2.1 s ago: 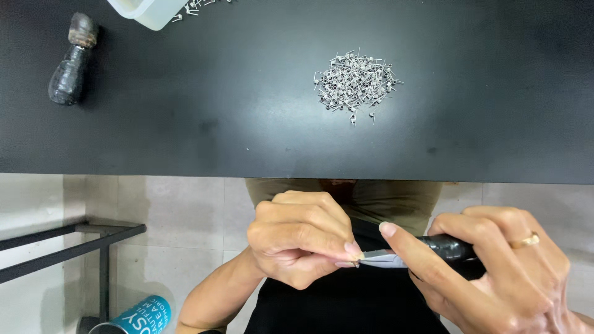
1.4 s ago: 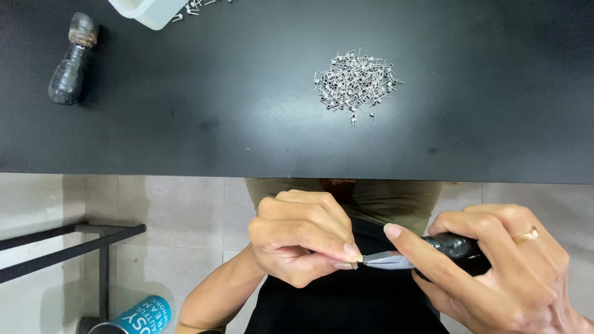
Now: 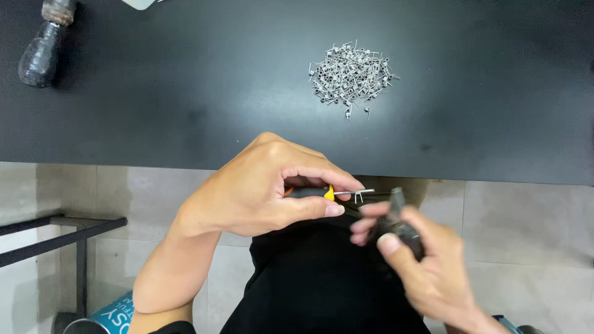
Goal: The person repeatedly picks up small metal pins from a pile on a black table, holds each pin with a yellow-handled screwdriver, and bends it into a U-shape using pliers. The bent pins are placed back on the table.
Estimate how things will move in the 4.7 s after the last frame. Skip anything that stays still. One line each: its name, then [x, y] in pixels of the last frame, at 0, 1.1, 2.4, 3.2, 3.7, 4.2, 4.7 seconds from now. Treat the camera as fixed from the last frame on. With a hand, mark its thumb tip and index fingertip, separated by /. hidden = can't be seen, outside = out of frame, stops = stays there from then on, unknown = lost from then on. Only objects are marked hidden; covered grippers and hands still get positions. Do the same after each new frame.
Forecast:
yellow-handled screwdriver: [329, 193] [328, 192] [346, 213] [250, 136] [230, 77] [309, 142] [331, 180]
black-handled pliers: [399, 234] [373, 251] [415, 215] [421, 212] [511, 160] [510, 141] [510, 141]
small metal pin: [358, 196] [354, 192] [374, 216] [295, 131] [243, 33] hidden hidden
left hand: [342, 204]/[356, 194] [342, 199]/[356, 189] [361, 225]/[381, 212] [263, 151]/[280, 99] [241, 83]/[239, 53] [317, 151]/[330, 129] [343, 190]/[357, 177]
right hand: [381, 235]/[366, 215] [368, 250]/[344, 232] [369, 220]/[386, 207] [405, 205]/[404, 195] [495, 162]/[497, 133] [387, 114]/[388, 112] [394, 152]/[408, 163]

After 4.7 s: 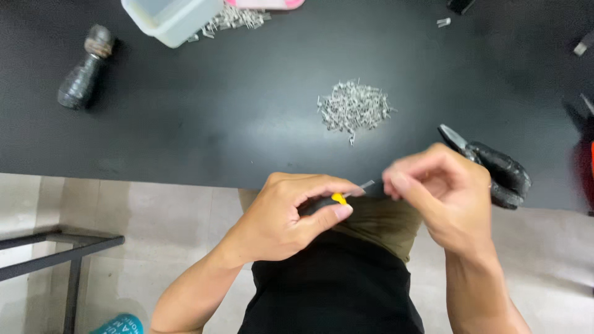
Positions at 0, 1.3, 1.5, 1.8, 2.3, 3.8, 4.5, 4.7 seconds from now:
yellow-handled screwdriver: [337, 199] [351, 200] [350, 189] [352, 190] [354, 193] [351, 207] [352, 199] [348, 202]
black-handled pliers: [490, 167] [472, 170] [432, 211] [414, 208] [412, 212] [428, 224] stops
small metal pin: hidden [371, 190] [369, 170] [370, 169] [371, 173] [372, 199] [370, 190] [366, 194]
left hand: [347, 207]/[360, 196] [360, 204]/[376, 179] [354, 192]/[372, 162] [361, 198]/[376, 163] [362, 203]/[375, 165] [357, 214]/[373, 195] [363, 212]/[375, 185] [359, 212]/[371, 202]
right hand: [392, 175]/[404, 184] [469, 188]/[474, 142] [416, 204]/[423, 173] [411, 194]/[412, 168] [407, 197]/[408, 172] [435, 211]/[413, 192] [438, 215]/[414, 193] [434, 219]/[413, 195]

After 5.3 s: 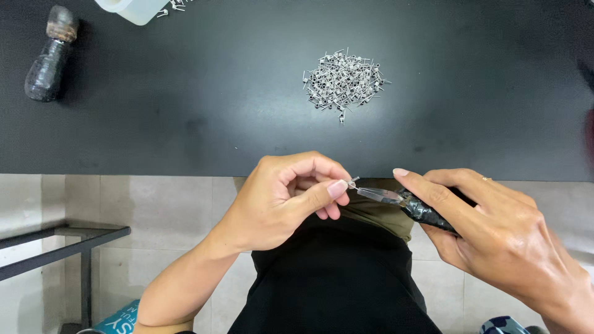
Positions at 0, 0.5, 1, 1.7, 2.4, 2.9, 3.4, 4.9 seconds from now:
yellow-handled screwdriver: [349, 185] [350, 184] [347, 183] [338, 259] [342, 259] [339, 257] [337, 266] [341, 271]
black-handled pliers: [423, 210] [423, 217] [410, 233] [426, 251] [426, 253] [430, 254] [440, 249] [416, 261]
small metal pin: [353, 185] [352, 187] [347, 187] [337, 265] [344, 264] [340, 261] [340, 268] [341, 274]
left hand: [342, 186]/[348, 189] [339, 185]/[344, 193] [335, 182]/[344, 182] [340, 257]/[338, 247] [344, 248]/[343, 250] [338, 244]/[337, 245] [338, 250]/[336, 255] [345, 271]/[337, 263]
right hand: [434, 202]/[404, 180] [420, 211]/[401, 185] [401, 240]/[391, 193] [406, 237]/[383, 228] [424, 236]/[380, 228] [428, 237]/[385, 227] [419, 228]/[396, 224] [402, 251]/[371, 239]

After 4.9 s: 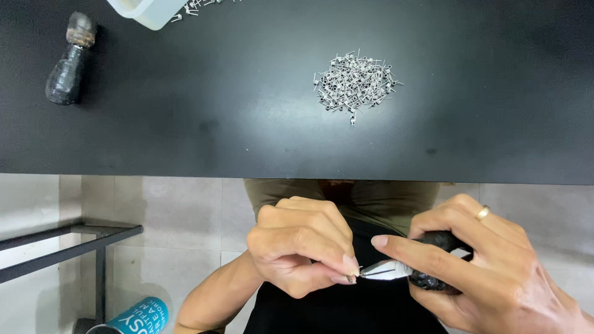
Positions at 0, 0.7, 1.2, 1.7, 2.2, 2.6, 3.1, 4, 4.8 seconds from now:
yellow-handled screwdriver: [355, 275] [359, 263] [358, 267] [358, 262] [350, 222] [343, 208] [334, 192] [329, 199] [328, 200]
black-handled pliers: [432, 265] [439, 256] [444, 257] [454, 234] [422, 206] [428, 215] [363, 248] [377, 255] [384, 258]
small metal pin: [355, 277] [358, 268] [357, 272] [359, 265] [386, 217] [374, 210] [362, 190] [356, 197] [355, 200]
left hand: [360, 275]/[351, 266] [360, 255]/[357, 257] [360, 264]/[353, 261] [360, 263]/[352, 256] [355, 232]/[388, 218] [353, 218]/[376, 209] [347, 200]/[360, 189] [340, 205]/[354, 193] [343, 210]/[354, 196]
right hand: [417, 254]/[385, 242] [434, 241]/[394, 234] [437, 241]/[398, 238] [424, 230]/[403, 221] [396, 209]/[401, 194] [410, 220]/[404, 195] [363, 245]/[336, 230] [371, 256]/[349, 239] [375, 260]/[350, 250]

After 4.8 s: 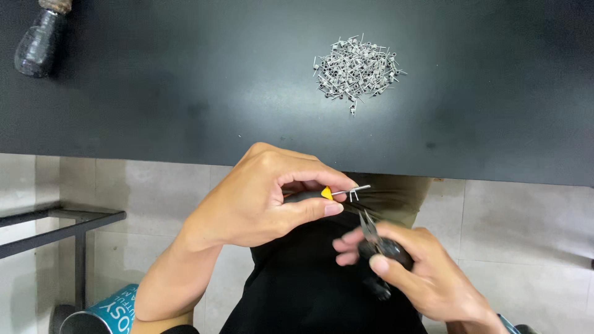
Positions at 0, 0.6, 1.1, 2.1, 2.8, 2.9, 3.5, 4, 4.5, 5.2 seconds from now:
yellow-handled screwdriver: [326, 193] [347, 207] [283, 155] [217, 83] [313, 155] [314, 156] [311, 150] [323, 168] [352, 205] [352, 189]
black-handled pliers: [381, 255] [422, 210] [406, 217] [497, 211] [505, 138] [505, 138] [505, 138] [505, 138] [505, 138] [487, 130]
small metal pin: [354, 194] [377, 209] [310, 157] hidden hidden hidden hidden hidden hidden hidden
small metal pin: [353, 109] [353, 109] [353, 109] [353, 109] [350, 106] [347, 106] [347, 117] [366, 151] [388, 192] [377, 180]
left hand: [340, 205]/[353, 190] [360, 217]/[380, 210] [295, 168]/[311, 154] [234, 88]/[229, 67] [321, 166]/[337, 148] [324, 167]/[337, 149] [324, 159]/[334, 144] [336, 180]/[348, 167] [365, 219]/[377, 205] [360, 195]/[385, 168]
right hand: [370, 257]/[344, 245] [389, 219]/[394, 195] [383, 214]/[386, 202] [524, 204]/[483, 178] [355, 110]/[364, 112] [349, 111]/[363, 113] [355, 118]/[353, 115] [391, 134]/[402, 138] [378, 204]/[395, 202] [485, 163]/[481, 105]

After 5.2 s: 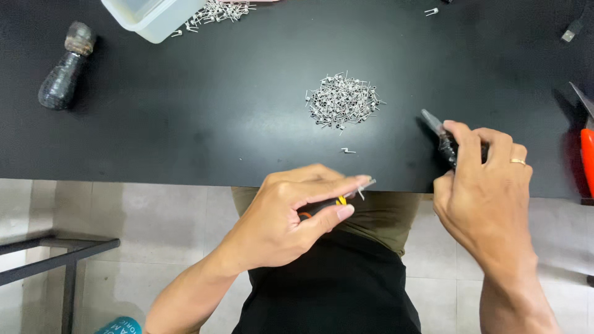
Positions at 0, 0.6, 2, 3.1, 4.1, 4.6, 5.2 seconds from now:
yellow-handled screwdriver: [340, 200] [332, 189] [333, 198] [328, 205] [341, 199] [336, 231] [342, 272]
black-handled pliers: [453, 148] [394, 205] [406, 215] [415, 218] [408, 236] [441, 247] [422, 257]
small metal pin: [361, 192] [351, 170] [355, 187] [349, 195] [345, 201] [341, 233] [342, 278]
left hand: [347, 206]/[367, 181] [339, 196]/[354, 161] [339, 208]/[356, 182] [338, 215]/[347, 199] [331, 198]/[339, 198] [334, 229]/[334, 222] [345, 271]/[342, 263]
right hand: [459, 178]/[450, 128] [394, 191]/[388, 170] [407, 201]/[392, 185] [417, 211]/[395, 192] [416, 231]/[393, 207] [416, 251]/[411, 214] [402, 245]/[378, 240]

